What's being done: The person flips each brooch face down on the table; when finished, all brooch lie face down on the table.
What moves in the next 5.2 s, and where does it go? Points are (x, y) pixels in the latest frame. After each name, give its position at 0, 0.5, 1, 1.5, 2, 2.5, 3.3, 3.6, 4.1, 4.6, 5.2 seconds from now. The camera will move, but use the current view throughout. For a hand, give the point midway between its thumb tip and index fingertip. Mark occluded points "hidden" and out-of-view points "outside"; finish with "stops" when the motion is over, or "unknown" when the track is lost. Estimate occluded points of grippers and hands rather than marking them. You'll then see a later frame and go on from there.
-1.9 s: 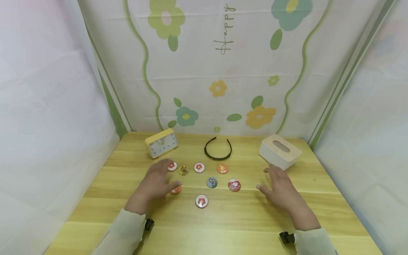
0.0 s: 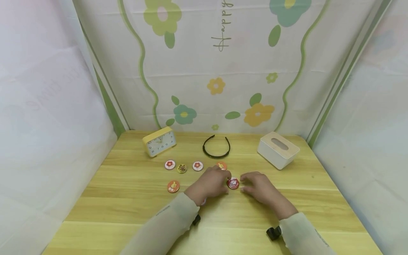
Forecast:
red cartoon round brooch: (233, 183) (233, 184) (235, 186) (248, 188) (260, 189) (264, 186) (266, 186) (267, 186) (269, 189) stops
left hand: (229, 188) (230, 188) (232, 188) (245, 191) (258, 194) (262, 190) (264, 186) (263, 185) (266, 189) (265, 193) (240, 168)
right hand: (241, 186) (240, 186) (239, 188) (252, 190) (263, 191) (270, 186) (269, 188) (270, 186) (273, 189) stops

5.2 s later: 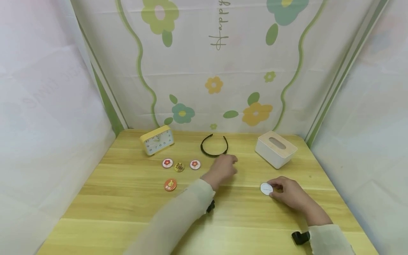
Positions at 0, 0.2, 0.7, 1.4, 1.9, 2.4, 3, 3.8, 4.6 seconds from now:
orange round brooch: (219, 166) (219, 166) (218, 165) (229, 175) (244, 186) (246, 187) stops
left hand: (237, 167) (224, 163) (218, 166) (227, 179) (244, 188) (247, 189) (246, 189) (247, 187) (246, 186)
right hand: (269, 190) (270, 190) (269, 191) (269, 190) (269, 190) (269, 188) (251, 191) (251, 186) (252, 187)

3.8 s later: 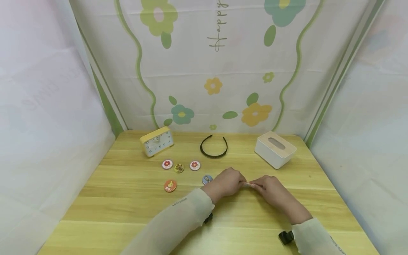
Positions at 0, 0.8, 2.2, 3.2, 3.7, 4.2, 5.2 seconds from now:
blue round brooch: (207, 180) (207, 180) hidden (214, 181) (229, 186) (229, 186) (231, 183)
left hand: (246, 187) (245, 186) (227, 178) (213, 185) (228, 190) (230, 189) (229, 185)
right hand: (251, 186) (252, 187) (251, 189) (251, 189) (251, 189) (242, 188) (232, 186)

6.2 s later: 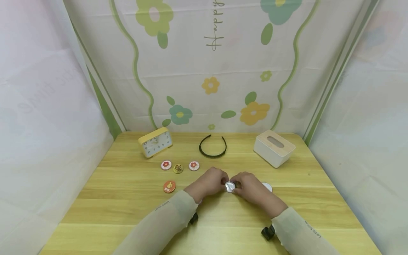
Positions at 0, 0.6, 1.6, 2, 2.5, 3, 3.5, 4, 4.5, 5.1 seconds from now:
white brooch with red flower: (197, 199) (197, 199) (199, 195) (210, 189) (214, 186) stops
left hand: (228, 189) (222, 187) (198, 198) (206, 194) (212, 191) (214, 190) (212, 192) (212, 186) (212, 184) (212, 187)
right hand: (231, 188) (232, 189) (232, 189) (232, 189) (231, 189) (217, 190) (215, 191) (216, 185) stops

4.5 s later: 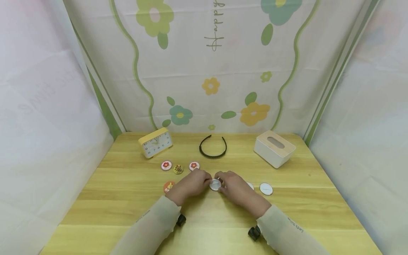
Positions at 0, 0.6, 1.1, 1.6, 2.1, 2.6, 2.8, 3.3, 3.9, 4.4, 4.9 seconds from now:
white brooch with red flower: (194, 166) (194, 166) (194, 166) (194, 166) (194, 166) (197, 174) (198, 181) (199, 188) (199, 188) (198, 187) (198, 183)
left hand: (212, 185) (212, 188) (213, 189) (198, 167) (194, 168) (197, 176) (199, 183) (200, 190) (198, 191) (197, 191) (198, 185)
right hand: (217, 186) (217, 188) (217, 189) (217, 189) (217, 189) (217, 189) (217, 189) (217, 189) (202, 191) (199, 191) (199, 183)

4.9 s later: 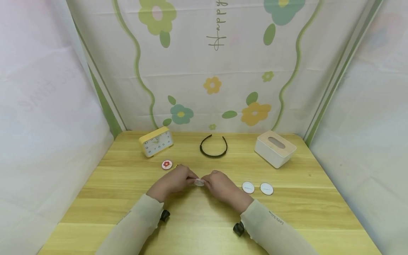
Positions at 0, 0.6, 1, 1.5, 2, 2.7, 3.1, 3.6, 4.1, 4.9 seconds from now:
yellow patterned round brooch: (178, 166) (178, 166) (178, 166) (178, 166) (178, 167) (179, 169) (181, 173) (186, 187) stops
left hand: (199, 184) (197, 184) (198, 188) (198, 191) (187, 172) (179, 171) (181, 174) (186, 188) (184, 189) (183, 192)
right hand: (200, 183) (202, 185) (201, 187) (201, 189) (201, 189) (201, 190) (201, 190) (201, 189) (199, 190) (186, 193)

